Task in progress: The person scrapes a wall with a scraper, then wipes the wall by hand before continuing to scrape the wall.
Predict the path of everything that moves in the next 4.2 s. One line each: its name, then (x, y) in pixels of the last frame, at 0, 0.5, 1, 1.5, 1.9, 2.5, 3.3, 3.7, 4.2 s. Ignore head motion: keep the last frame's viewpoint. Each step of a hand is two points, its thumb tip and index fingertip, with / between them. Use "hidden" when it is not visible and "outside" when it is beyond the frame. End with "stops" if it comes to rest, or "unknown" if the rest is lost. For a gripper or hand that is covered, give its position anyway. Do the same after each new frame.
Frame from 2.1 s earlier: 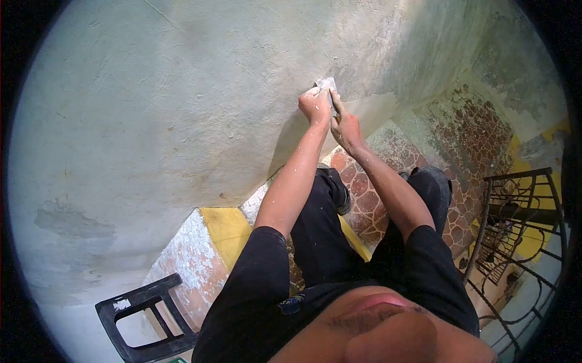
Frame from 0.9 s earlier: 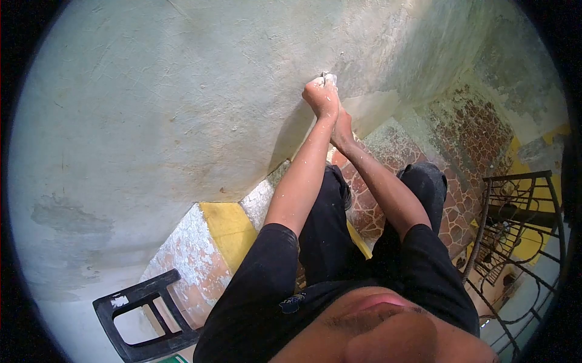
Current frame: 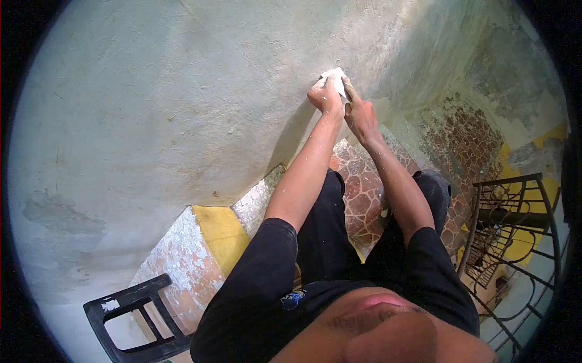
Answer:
metal scraper with yellow handle: (340, 87) (348, 89) (339, 98) (337, 98) (335, 96) (368, 67) (345, 91) (341, 90) (336, 66)
left hand: (331, 76)/(332, 76) (336, 78)/(336, 76) (327, 87)/(327, 88) (327, 85)/(323, 95) (326, 82)/(326, 87) (339, 75)/(340, 78) (335, 80)/(334, 84) (332, 76)/(332, 82) (333, 69)/(327, 70)
right hand: (351, 107)/(347, 78) (352, 107)/(359, 102) (344, 119)/(353, 127) (345, 114)/(350, 115) (338, 118)/(342, 124) (371, 90)/(377, 96) (352, 109)/(359, 110) (345, 108)/(351, 117) (327, 85)/(333, 97)

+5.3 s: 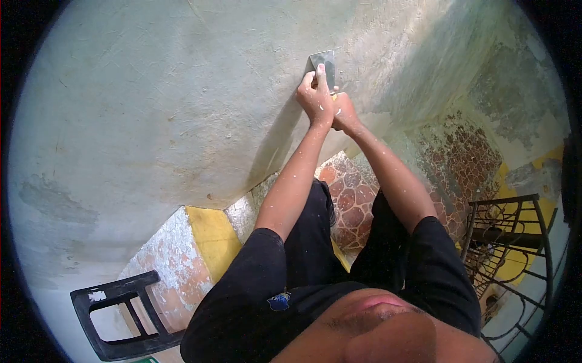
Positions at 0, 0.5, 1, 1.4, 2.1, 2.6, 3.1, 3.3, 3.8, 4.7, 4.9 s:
metal scraper with yellow handle: (327, 76) (346, 94) (348, 102) (351, 104) (351, 107) (348, 107) (346, 107) (346, 106) (347, 105) (345, 103) (341, 102)
left hand: (323, 66)/(326, 81) (337, 83)/(340, 95) (341, 92)/(343, 102) (344, 94)/(346, 104) (343, 97)/(345, 105) (341, 97)/(342, 104) (338, 97)/(340, 103) (337, 97)/(340, 103) (338, 98)/(341, 105) (335, 92)/(336, 95) (332, 92)/(334, 98)
right hand: (318, 98)/(326, 107) (346, 121)/(352, 125) (346, 123)/(356, 127) (348, 126)/(358, 130) (350, 127)/(354, 131) (339, 124)/(351, 129) (341, 125)/(348, 129) (341, 127)/(346, 129) (343, 129)/(346, 131) (347, 125)/(353, 131) (343, 123)/(348, 130)

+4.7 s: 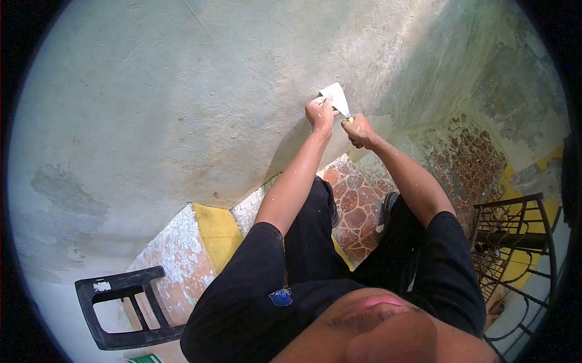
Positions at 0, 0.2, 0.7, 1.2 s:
metal scraper with yellow handle: (341, 104) (338, 104) (337, 85) (341, 110)
left hand: (331, 95)/(333, 97) (329, 95)/(331, 100) (332, 77)/(334, 84) (334, 98)/(332, 101)
right hand: (344, 125)/(350, 131) (341, 124)/(346, 130) (322, 104)/(329, 114) (346, 131)/(349, 134)

